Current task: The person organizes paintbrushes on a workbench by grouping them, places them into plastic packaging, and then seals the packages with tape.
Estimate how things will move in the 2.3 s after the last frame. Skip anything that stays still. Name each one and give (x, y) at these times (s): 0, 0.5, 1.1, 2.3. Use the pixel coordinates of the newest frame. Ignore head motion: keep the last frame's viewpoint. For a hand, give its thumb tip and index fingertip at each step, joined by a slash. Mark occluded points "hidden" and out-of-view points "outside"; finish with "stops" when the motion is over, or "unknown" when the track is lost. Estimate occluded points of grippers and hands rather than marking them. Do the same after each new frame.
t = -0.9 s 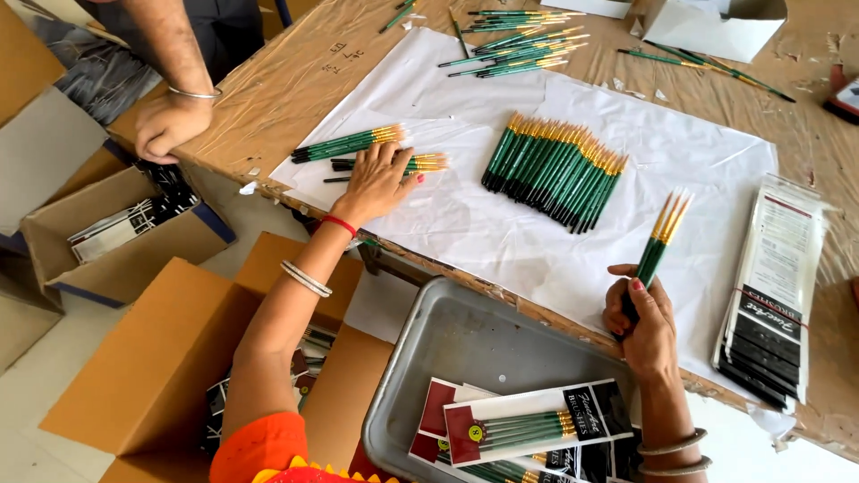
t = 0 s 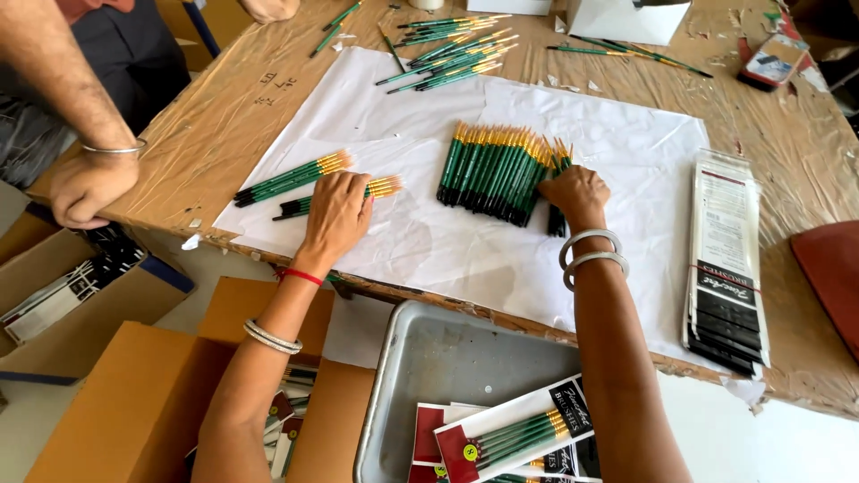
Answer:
bunch of green paintbrushes: (560, 192) (683, 194) (589, 245) (584, 241)
left hand: (372, 196)/(368, 177) (370, 189)/(369, 174) (608, 236)/(610, 227) (585, 227)/(586, 222)
right hand: (545, 182)/(567, 185) (634, 205)/(629, 202) (543, 284)/(537, 268) (539, 284)/(536, 266)

